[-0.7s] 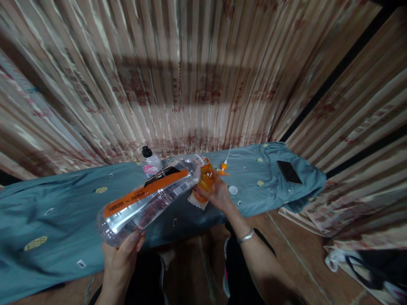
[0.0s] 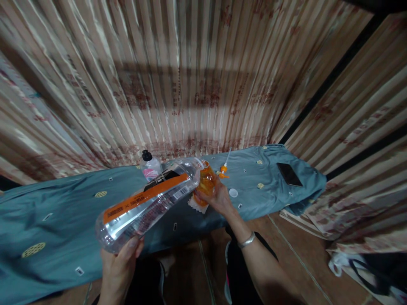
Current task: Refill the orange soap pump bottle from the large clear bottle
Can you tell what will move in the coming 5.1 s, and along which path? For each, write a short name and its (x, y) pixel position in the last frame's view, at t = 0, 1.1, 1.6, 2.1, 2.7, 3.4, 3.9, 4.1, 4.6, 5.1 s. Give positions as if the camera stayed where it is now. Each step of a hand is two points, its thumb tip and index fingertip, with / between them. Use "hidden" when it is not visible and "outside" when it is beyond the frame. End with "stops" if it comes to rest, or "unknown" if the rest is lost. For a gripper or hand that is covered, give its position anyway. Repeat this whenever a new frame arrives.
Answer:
left hand: (144, 228)/(135, 227) (141, 229)/(130, 218) (143, 228)/(127, 210) (142, 228)/(135, 224) (142, 228)/(131, 222) (141, 229)/(129, 221) (139, 231)/(129, 219) (140, 230)/(128, 219) (138, 229)/(128, 224) (140, 236)/(121, 223)

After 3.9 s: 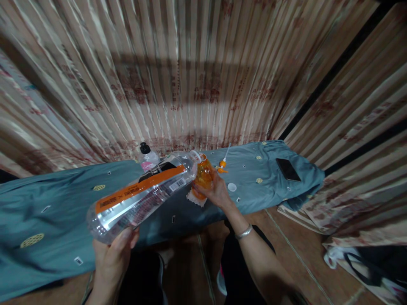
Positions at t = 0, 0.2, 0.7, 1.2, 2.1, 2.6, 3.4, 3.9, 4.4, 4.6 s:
left hand: (135, 220)/(126, 210) (136, 219)/(124, 209) (135, 219)/(125, 214) (137, 226)/(118, 214) (139, 222)/(118, 215) (135, 223)/(118, 211) (135, 224)/(115, 214) (139, 222)/(119, 203) stops

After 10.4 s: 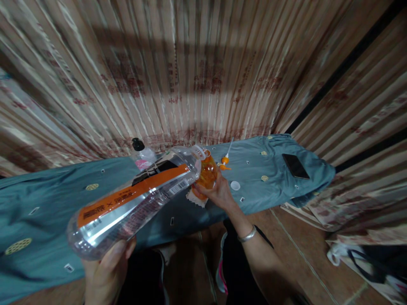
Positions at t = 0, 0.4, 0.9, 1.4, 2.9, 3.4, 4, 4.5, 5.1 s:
left hand: (127, 231)/(112, 210) (129, 231)/(113, 213) (127, 230)/(114, 214) (128, 230)/(112, 217) (128, 232)/(107, 221) (127, 226)/(108, 208) (125, 224)/(115, 218) (127, 227)/(116, 220) (131, 226)/(114, 227)

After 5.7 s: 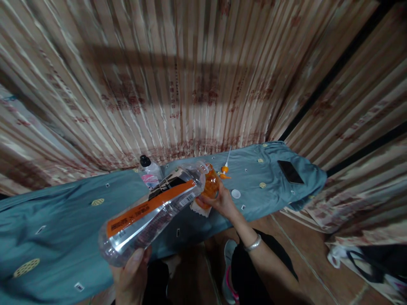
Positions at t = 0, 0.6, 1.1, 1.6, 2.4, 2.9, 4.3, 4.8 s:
left hand: (145, 238)/(130, 224) (144, 241)/(126, 223) (145, 245)/(127, 229) (145, 244)/(119, 224) (145, 246)/(116, 225) (145, 246)/(120, 228) (145, 254)/(123, 230) (153, 256)/(125, 233)

